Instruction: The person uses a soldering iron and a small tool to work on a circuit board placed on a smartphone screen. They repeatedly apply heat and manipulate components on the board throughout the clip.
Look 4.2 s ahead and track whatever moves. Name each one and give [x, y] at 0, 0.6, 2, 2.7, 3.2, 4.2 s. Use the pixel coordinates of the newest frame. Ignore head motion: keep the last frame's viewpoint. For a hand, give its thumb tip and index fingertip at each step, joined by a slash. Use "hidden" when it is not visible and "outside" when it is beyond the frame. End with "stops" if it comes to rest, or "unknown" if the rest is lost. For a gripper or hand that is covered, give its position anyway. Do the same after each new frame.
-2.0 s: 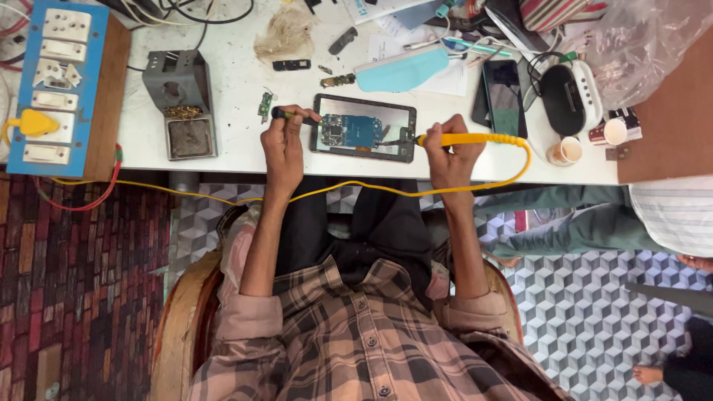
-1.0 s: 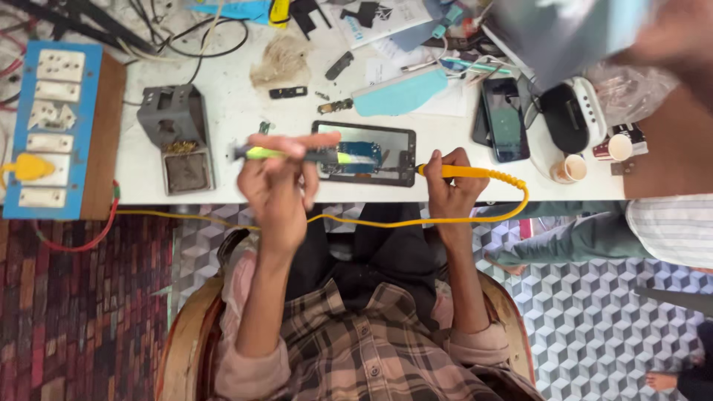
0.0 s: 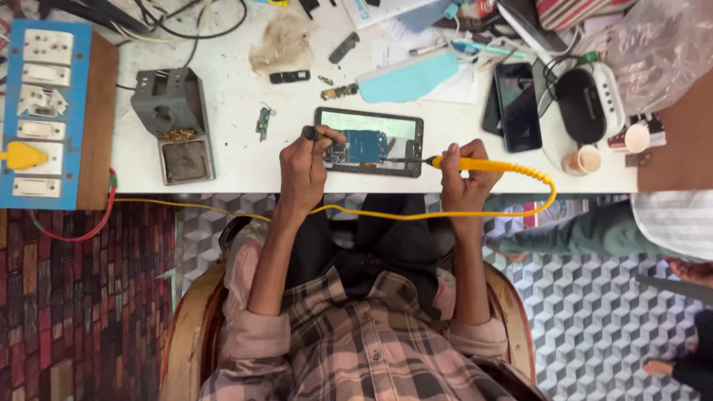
yellow soldering iron: [457, 163] [487, 162] [472, 161] [465, 145] [482, 130] [488, 146]
small green and black screwdriver: [321, 138] [304, 139] stops
left hand: [322, 132]/[334, 130] [304, 136]/[315, 135] [308, 135]/[318, 133] [308, 135]/[318, 134] [308, 143]/[318, 141] [310, 133]/[320, 132]
right hand: [452, 142]/[453, 163] [519, 157]/[493, 160] [481, 144]/[467, 161] [465, 129]/[464, 148] [501, 132]/[481, 124] [486, 142]/[490, 142]

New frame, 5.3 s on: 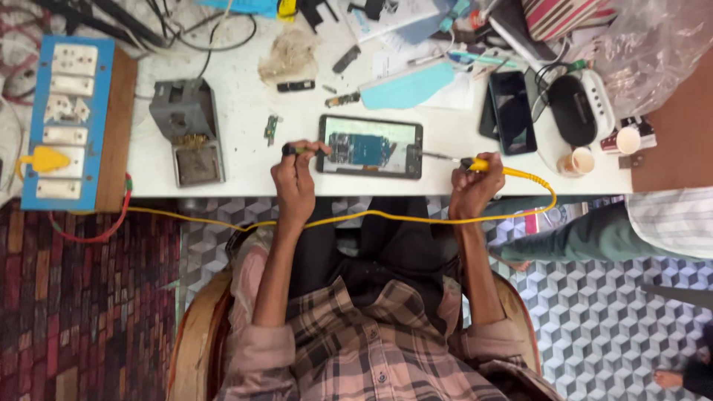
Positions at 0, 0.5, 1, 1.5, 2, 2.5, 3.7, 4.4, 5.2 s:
yellow soldering iron: [479, 165] [466, 163] [463, 161] [458, 155] [456, 143] [454, 138] [463, 139] [471, 157] [463, 146]
right hand: [501, 158]/[480, 162] [487, 152]/[470, 162] [483, 151]/[468, 161] [465, 141]/[463, 156] [447, 123]/[455, 145] [443, 118]/[448, 142] [471, 129]/[470, 141] [492, 148]/[479, 156] [486, 137]/[468, 144]

